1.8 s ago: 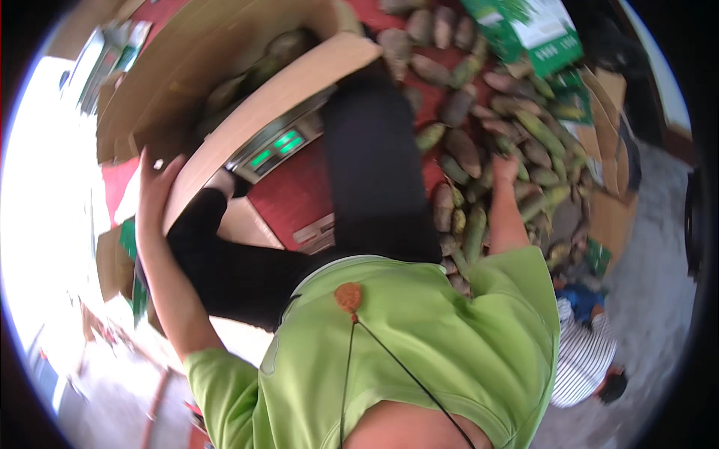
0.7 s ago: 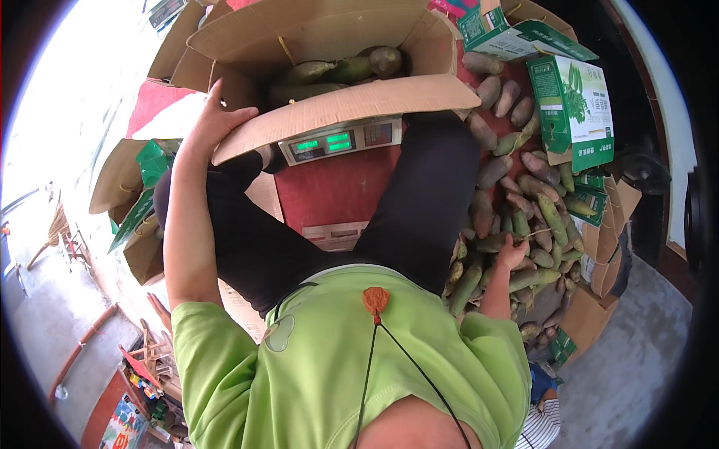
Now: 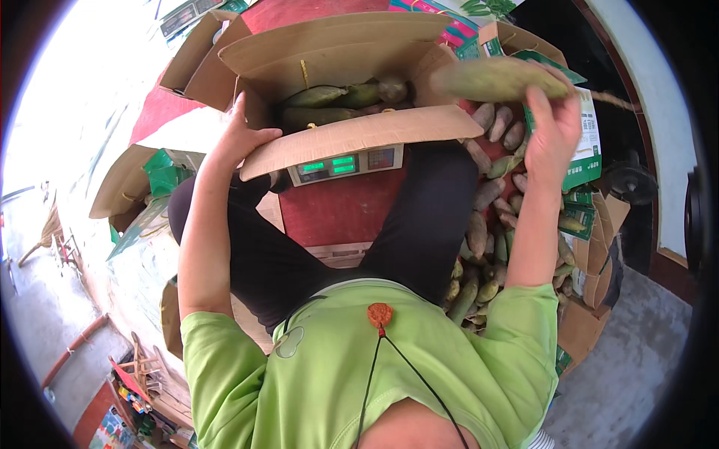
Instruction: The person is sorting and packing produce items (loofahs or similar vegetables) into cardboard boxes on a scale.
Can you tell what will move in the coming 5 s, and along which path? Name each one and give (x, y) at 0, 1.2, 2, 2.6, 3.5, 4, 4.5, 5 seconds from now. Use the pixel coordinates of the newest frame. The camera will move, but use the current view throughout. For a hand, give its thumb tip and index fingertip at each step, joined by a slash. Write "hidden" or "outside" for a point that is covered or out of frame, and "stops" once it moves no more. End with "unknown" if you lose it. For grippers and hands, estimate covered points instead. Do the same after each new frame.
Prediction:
open cardboard produce box: (343, 95) (343, 95) (343, 95) (348, 92) (310, 70) (152, 143) (179, 290) (211, 287)
long green radish: (498, 80) (343, 97) (343, 97) hidden hidden hidden hidden hidden
left hand: (271, 133)/(238, 93) (261, 118)/(236, 94) (243, 113)/(224, 105) (237, 113)/(236, 120) (215, 112)/(219, 109) (114, 213)/(116, 206) (164, 319)/(167, 317) (183, 304)/(182, 301)
right hand: (534, 86)/(546, 65) (464, 197)/(463, 191) (474, 90)/(473, 85) (436, 76)/(443, 69) (420, 54)/(413, 49) (236, 75)/(233, 69) (200, 244)/(201, 233) (239, 252)/(250, 248)

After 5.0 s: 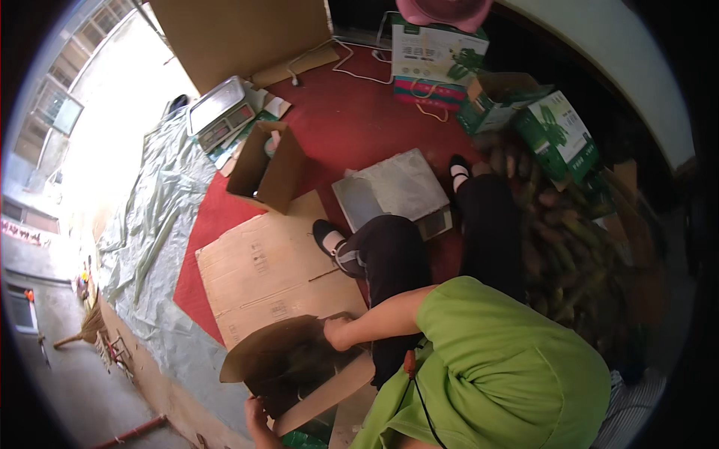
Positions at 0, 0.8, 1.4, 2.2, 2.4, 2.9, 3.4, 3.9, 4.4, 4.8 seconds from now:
open cardboard produce box: (301, 376) (298, 379) (394, 337) stops
green and white gift box with yellow handles: (556, 137) (556, 137) (556, 137) (556, 137) (558, 138) (557, 132) (558, 159) (479, 102) (421, 131) (409, 132)
left hand: (267, 399)/(264, 396) (228, 362)/(223, 355) (244, 266)/(241, 252) (369, 214)/(368, 201) (370, 213)/(369, 201) (369, 216)/(368, 203) (381, 210)/(380, 196) (372, 206)/(368, 188) (361, 205)/(331, 167) (357, 196)/(353, 140)
right hand: (329, 336)/(337, 331) (326, 352)/(324, 346) (326, 243)/(317, 230) (542, 174)/(549, 172) (542, 178)/(548, 177) (576, 158)/(575, 157) (621, 91)/(616, 84) outside (440, 139)/(430, 140) (480, 162)/(474, 166)

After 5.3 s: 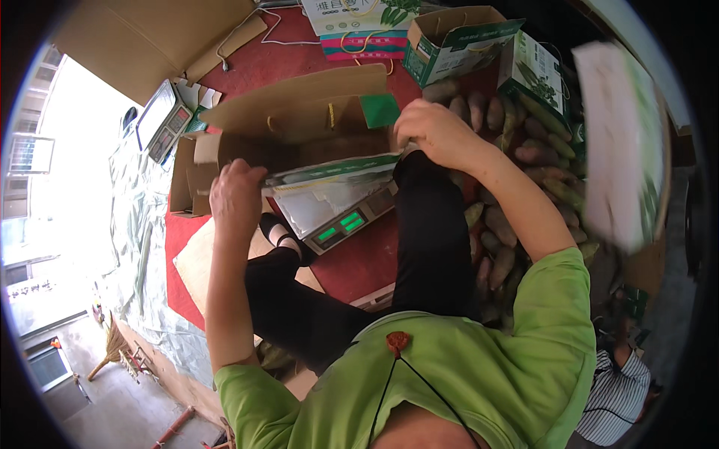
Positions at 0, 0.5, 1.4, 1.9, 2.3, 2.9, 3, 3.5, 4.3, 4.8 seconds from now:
green and white gift box with yellow handles: (298, 140) (311, 164) (332, 161) (336, 158) (340, 155) (328, 160) (328, 162) (304, 178) (303, 182) (334, 165)
dark muddy radish: (452, 195) (452, 195) (452, 195) (452, 195) (452, 186) (467, 189) (476, 173) (347, 110) hidden hidden
left hand: (254, 183)/(258, 170) (286, 226)/(292, 208) (277, 243)/(286, 219) (277, 251)/(286, 222) (279, 257)/(288, 225) (281, 256)/(290, 224) (284, 252)/(293, 223) (290, 245)/(297, 221) (291, 241)/(297, 223) (284, 244)/(290, 223)
right hand: (415, 140)/(406, 146) (432, 120)/(419, 119) (465, 222)/(463, 213) (453, 225)/(463, 216) (438, 209)/(462, 198) (468, 199)/(468, 196) (478, 194)/(479, 184) (406, 139)/(374, 89) (285, 203)/(268, 196) (452, 145)/(449, 133)

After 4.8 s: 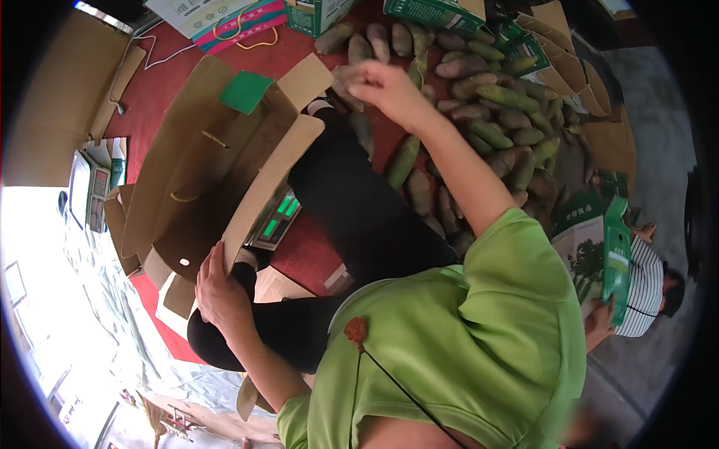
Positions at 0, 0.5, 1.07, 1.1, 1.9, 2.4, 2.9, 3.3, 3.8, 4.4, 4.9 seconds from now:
green and white gift box with yellow handles: (219, 174) (223, 173) (224, 178) (225, 176) (216, 185) (214, 191) (215, 178) (215, 174) (216, 169) (216, 182) (220, 177)
smooth green radish: (402, 162) (402, 162) (410, 156) (411, 154) (397, 23) (206, 181) (228, 187) stops
yellow-green radish: (497, 188) (497, 188) (497, 188) (497, 188) (497, 188) (497, 188) (497, 188) (497, 188) (492, 197) (492, 187) (462, 113)
left hand: (220, 269)/(217, 245) (221, 277)/(217, 246) (225, 281)/(220, 248) (225, 282)/(220, 249) (232, 261)/(225, 241) (230, 262)/(224, 242) (224, 263)/(219, 240) (218, 269)/(214, 243) (216, 270)/(212, 243) (228, 269)/(220, 243) (227, 266)/(220, 242)
right hand: (351, 91)/(343, 79) (391, 179)/(393, 166) (398, 182)/(394, 178) (399, 182)/(395, 177) (438, 31)/outside (210, 199)/(184, 176) (232, 151)/(223, 130) (422, 133)/(424, 125) (488, 195)/(492, 177) (492, 193)/(495, 176) (468, 120)/(478, 95)

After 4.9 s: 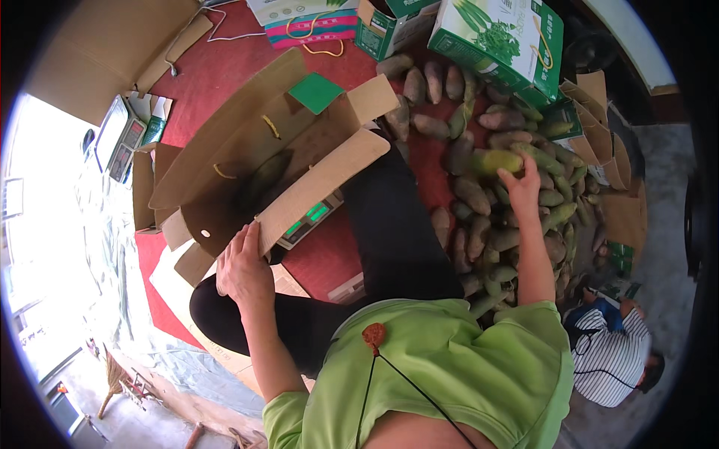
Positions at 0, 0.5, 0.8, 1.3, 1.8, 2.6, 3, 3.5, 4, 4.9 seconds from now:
green and white gift box with yellow handles: (270, 163) (270, 169) (251, 173) (259, 162) (270, 161) (273, 157) (275, 164) (276, 159) (267, 164) (269, 158)
yellow-green radish: (497, 164) (377, 64) (254, 139) (281, 151) (299, 159) stops
brown muddy radish: hidden hidden hidden hidden hidden (416, 155) (416, 155) (421, 161) (411, 90) (309, 130)
right hand: (501, 171)/(514, 150) (388, 56)/(392, 12) (263, 162)/(251, 123) (281, 183)/(276, 167) (424, 170)/(423, 158) (430, 185)/(439, 176) (409, 172)/(425, 163) (425, 167)/(425, 170) (431, 136)/(441, 78) (515, 126)/(526, 108)

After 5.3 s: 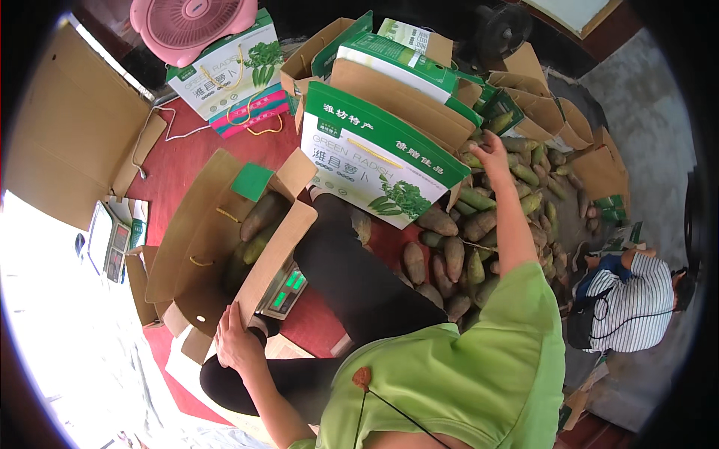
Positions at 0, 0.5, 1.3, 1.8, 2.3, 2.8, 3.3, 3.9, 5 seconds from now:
green and white printed gift box: (382, 146) (385, 150) (378, 146) (407, 147) (439, 76) outside (354, 3) (364, 52) (364, 52)
left hand: (237, 322)/(232, 305) (236, 322)/(231, 307) (238, 325)/(232, 307) (249, 322)/(232, 308) (253, 326)/(235, 309) (249, 322)/(234, 313) (237, 331)/(235, 313) (229, 330)/(225, 310) (233, 322)/(230, 299)
right hand: (471, 144)/(486, 130) (446, 175)/(451, 164) (439, 154)/(440, 140) (482, 155)/(479, 148) (535, 93)/(531, 85) outside (388, 42)/(383, 42) (394, 202)/(391, 203) (490, 257)/(491, 251)

